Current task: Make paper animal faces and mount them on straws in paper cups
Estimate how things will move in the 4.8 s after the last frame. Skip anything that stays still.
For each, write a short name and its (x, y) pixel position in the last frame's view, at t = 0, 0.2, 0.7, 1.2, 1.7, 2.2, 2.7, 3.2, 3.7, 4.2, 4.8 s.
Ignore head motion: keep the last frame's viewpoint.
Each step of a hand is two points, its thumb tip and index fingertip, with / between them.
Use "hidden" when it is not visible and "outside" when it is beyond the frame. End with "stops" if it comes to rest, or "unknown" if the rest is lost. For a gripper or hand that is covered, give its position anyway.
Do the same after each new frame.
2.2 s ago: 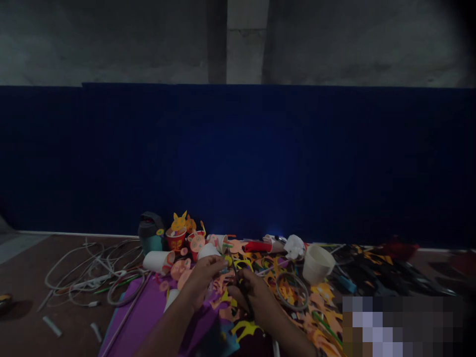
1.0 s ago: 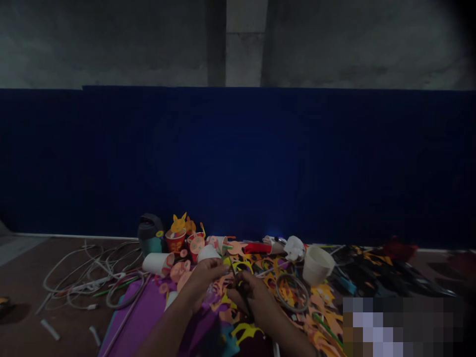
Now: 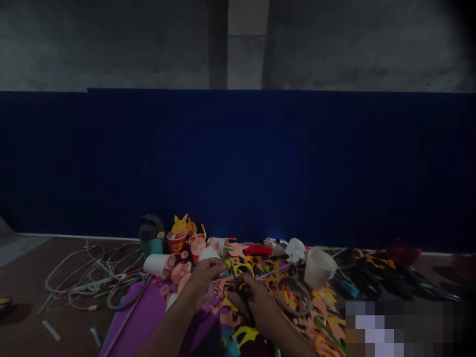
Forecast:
left hand: (226, 265)/(223, 269) (229, 267)/(224, 272) (227, 265)/(224, 268) (229, 265)/(226, 271) (226, 264)/(225, 268) (228, 264)/(224, 271) (234, 268)/(232, 276) (233, 270)/(232, 275) (233, 267)/(232, 274) (233, 266)/(231, 273) (232, 265)/(230, 270)
right hand: (225, 298)/(236, 294) (226, 297)/(235, 293) (226, 295)/(237, 294) (226, 297)/(237, 294) (226, 296)/(237, 294) (231, 288)/(238, 287) (230, 293)/(233, 287) (230, 291)/(232, 287) (228, 292)/(238, 292) stops

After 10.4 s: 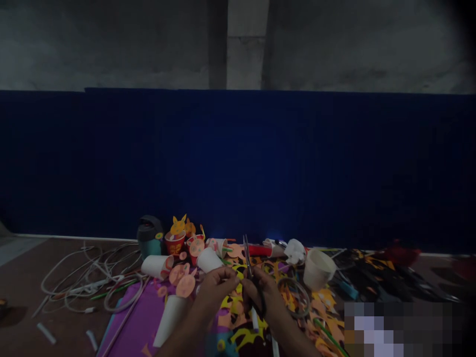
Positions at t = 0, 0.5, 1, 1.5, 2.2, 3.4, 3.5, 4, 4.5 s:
black-handled scissors: (250, 272) (239, 283) stops
left hand: (240, 278)/(236, 286) (231, 268)/(228, 275) (235, 276)/(232, 284) (237, 277)/(234, 284) (238, 276)/(233, 285) (234, 272)/(231, 279) stops
right hand: (239, 277)/(246, 281) (227, 298)/(230, 294) (226, 296)/(224, 279) (225, 295)/(224, 283) (230, 291)/(229, 289) (229, 290)/(230, 292) (229, 290)/(231, 292) (227, 295)/(230, 294) (228, 293)/(234, 295)

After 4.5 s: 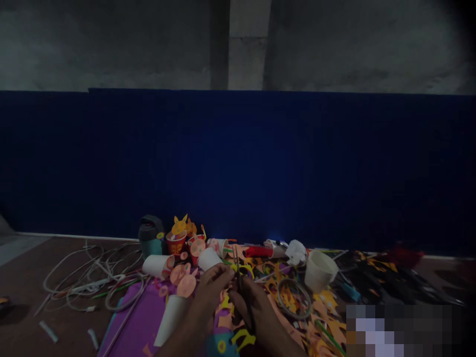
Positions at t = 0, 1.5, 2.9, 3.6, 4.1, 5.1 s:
left hand: (235, 270)/(232, 277) (231, 268)/(228, 274) (233, 269)/(229, 277) (233, 269)/(230, 276) (231, 268)/(228, 276) (236, 285)/(231, 289)
right hand: (229, 294)/(234, 297) (228, 296)/(240, 304) (226, 300)/(235, 299) (228, 297)/(239, 302) (228, 299)/(242, 304) (232, 290)/(239, 291)

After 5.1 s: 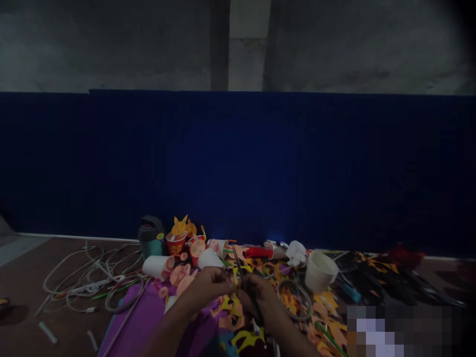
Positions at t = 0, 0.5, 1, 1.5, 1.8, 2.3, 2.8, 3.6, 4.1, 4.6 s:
black-handled scissors: (243, 282) (252, 272) (242, 284) (242, 284) (242, 284) (241, 284) (240, 286) (253, 272) (242, 283) (241, 284)
left hand: (236, 286)/(231, 290) (242, 281)/(237, 287) (235, 275)/(229, 280) (235, 274)/(230, 279) (235, 274)/(230, 279) (235, 273)/(230, 280) (233, 273)/(227, 278) (241, 277)/(239, 282) (235, 272)/(231, 277) (234, 272)/(230, 278)
right hand: (232, 291)/(239, 292) (242, 278)/(245, 283) (231, 297)/(236, 296) (230, 296)/(235, 295) (230, 297)/(236, 295) (229, 296)/(236, 300) (228, 296)/(240, 303) (242, 278)/(247, 283) (230, 296)/(235, 295) (228, 298)/(235, 298)

